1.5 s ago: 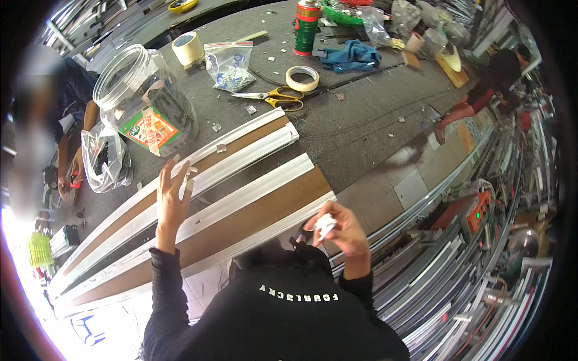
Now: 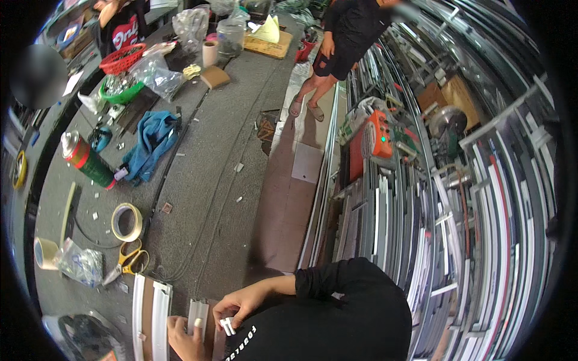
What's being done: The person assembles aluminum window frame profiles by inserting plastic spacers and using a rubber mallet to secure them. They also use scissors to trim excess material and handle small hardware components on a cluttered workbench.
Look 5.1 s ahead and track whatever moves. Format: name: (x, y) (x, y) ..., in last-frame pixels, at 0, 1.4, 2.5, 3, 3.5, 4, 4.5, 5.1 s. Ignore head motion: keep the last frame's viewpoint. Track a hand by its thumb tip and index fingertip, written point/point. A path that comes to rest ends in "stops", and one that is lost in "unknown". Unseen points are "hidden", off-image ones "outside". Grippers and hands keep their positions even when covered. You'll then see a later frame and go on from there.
long white and brown aluminum profile: (202, 327) outside outside stops
white plastic end cap: (228, 326) (234, 297) (206, 288) (207, 290) (207, 294) (199, 296) stops
left hand: (199, 321)/(186, 321) (217, 329)/(199, 332) (211, 329)/(193, 329) (212, 328)/(196, 328) (210, 325)/(192, 328) (207, 320)/(189, 325) (206, 316)/(187, 321) (207, 317)/(188, 326)
right hand: (233, 331)/(222, 327) (248, 295)/(232, 298) (213, 294)/(200, 290) (214, 293)/(199, 292) (217, 297)/(198, 292) (202, 265)/(202, 265) (135, 249)/(130, 244) (143, 247)/(133, 238)

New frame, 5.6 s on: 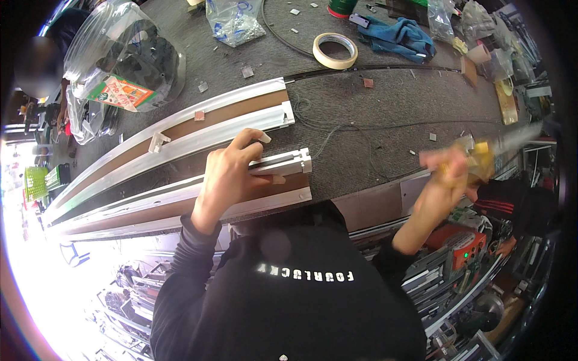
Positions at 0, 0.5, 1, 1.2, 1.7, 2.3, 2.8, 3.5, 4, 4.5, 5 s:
long white and brown aluminum profile: (181, 203) (176, 206) (180, 205) (179, 205) (113, 167) stops
white plastic end cap: (158, 142) (158, 142) (158, 142) (158, 142) (158, 142) (158, 142) (132, 200) (140, 265) (101, 273) (85, 276) (67, 257)
yellow-handled scissors: (483, 152) (318, 187) (411, 163) (413, 153) (395, 117) (374, 104) (288, 146) (94, 239) (71, 240) (63, 248) (50, 223)
left hand: (278, 178)/(255, 161) (276, 180)/(255, 162) (272, 177)/(253, 163) (272, 175)/(261, 159) (273, 211)/(258, 182) (174, 153)/(154, 139) (140, 201)/(128, 197) (139, 263)/(141, 252) (101, 274)/(100, 265) (86, 279)/(85, 271) (68, 260)/(68, 254)
right hand: (450, 159)/(433, 155) (324, 214)/(323, 217) (386, 172)/(377, 187) (389, 164)/(380, 177) (375, 135)/(368, 153) (355, 114)/(360, 139) (270, 148)/(286, 172) (104, 242)/(114, 248) (79, 245)/(82, 247) (67, 249)/(66, 245) (52, 225)/(53, 220)

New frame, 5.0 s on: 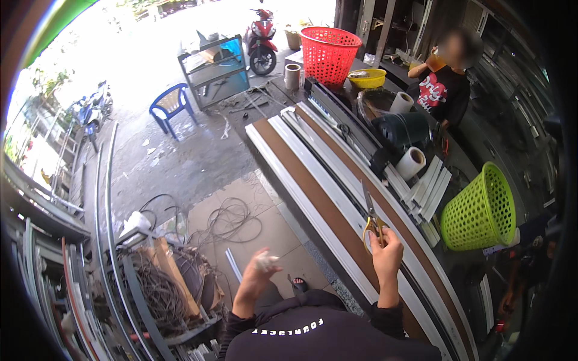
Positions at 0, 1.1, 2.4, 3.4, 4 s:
long white and brown aluminum profile: (339, 226) (317, 182) (300, 171) (298, 168) (297, 165)
white plastic end cap: (266, 262) (270, 98) (265, 121) stops
yellow-handled scissors: (372, 219) (369, 200) stops
left hand: (253, 260)/(266, 251) (266, 100)/(277, 103) (260, 127)/(271, 124) stops
right hand: (372, 233)/(379, 231) (283, 161)/(304, 151) (285, 167)/(298, 159) (286, 164)/(294, 155) (288, 163)/(291, 151)

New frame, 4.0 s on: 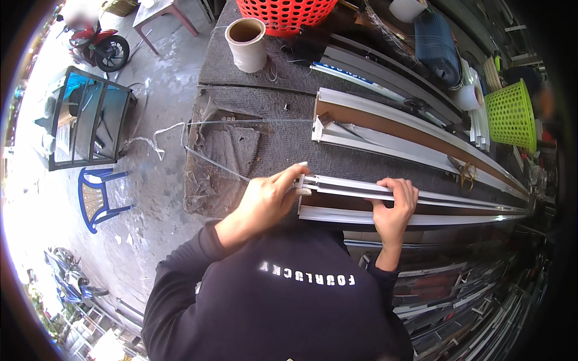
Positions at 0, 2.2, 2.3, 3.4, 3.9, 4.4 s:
long white and brown aluminum profile: (411, 206) (411, 208) (411, 209) (415, 207) (402, 210) (387, 204)
yellow-handled scissors: (462, 171) (462, 171) (462, 171) (457, 165) (469, 151) (206, 162)
left hand: (294, 189)/(306, 165) (285, 157)/(265, 169) (283, 156)/(264, 168) (382, 176)/(373, 170) (394, 189)/(393, 178) (415, 203)/(402, 198)
right hand: (376, 194)/(381, 186) (367, 197)/(380, 181) (367, 195)/(379, 180) (466, 176)/(468, 166) (481, 163)/(482, 141) (262, 156)/(260, 148)

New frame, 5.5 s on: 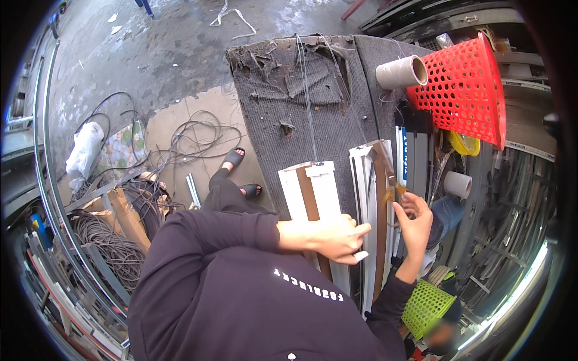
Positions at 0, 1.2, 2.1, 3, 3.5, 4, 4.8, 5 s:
long white and brown aluminum profile: (323, 244) (311, 243) (336, 343) stops
long white and brown aluminum profile: (377, 226) (377, 226) (377, 226) (377, 226) (377, 226) (364, 311) (355, 320) (350, 326)
left hand: (354, 258)/(344, 239) (300, 259)/(315, 264) (281, 259)/(314, 255) (285, 359)/(286, 352) (356, 334)/(363, 334) (373, 318)/(378, 311) (373, 317)/(374, 313) (369, 320)/(369, 317)
right hand: (400, 201)/(407, 193) (331, 243)/(333, 254) (370, 314)/(368, 308) (240, 343)/(235, 342) (272, 331)/(266, 327) (316, 353)/(313, 350) (337, 354)/(329, 351) (337, 353)/(329, 351)

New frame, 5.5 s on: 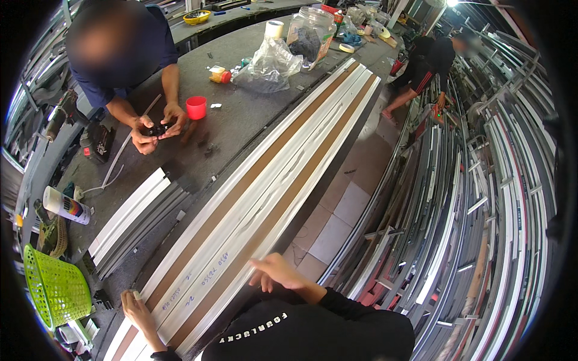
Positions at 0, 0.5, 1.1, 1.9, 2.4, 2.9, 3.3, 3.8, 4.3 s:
long white and brown aluminum profile: (230, 203) (224, 207) (224, 207) (224, 207) (224, 207) (284, 141) (293, 135) (301, 119) (313, 120)
left hand: (134, 295)/(133, 296) (160, 296)/(152, 287) (191, 275)/(189, 258) (327, 153)/(331, 138) (339, 111)/(336, 99) (328, 101)/(316, 98) (323, 104)/(314, 107) (329, 105)/(319, 100) (334, 105)/(324, 98)
right hand: (251, 259)/(251, 274) (216, 279)/(230, 276) (245, 263)/(241, 261) (378, 157)/(375, 157) (348, 80)/(345, 83) (353, 74)/(343, 69) (362, 75)/(342, 62) (356, 70)/(339, 60) (362, 72)/(345, 63)

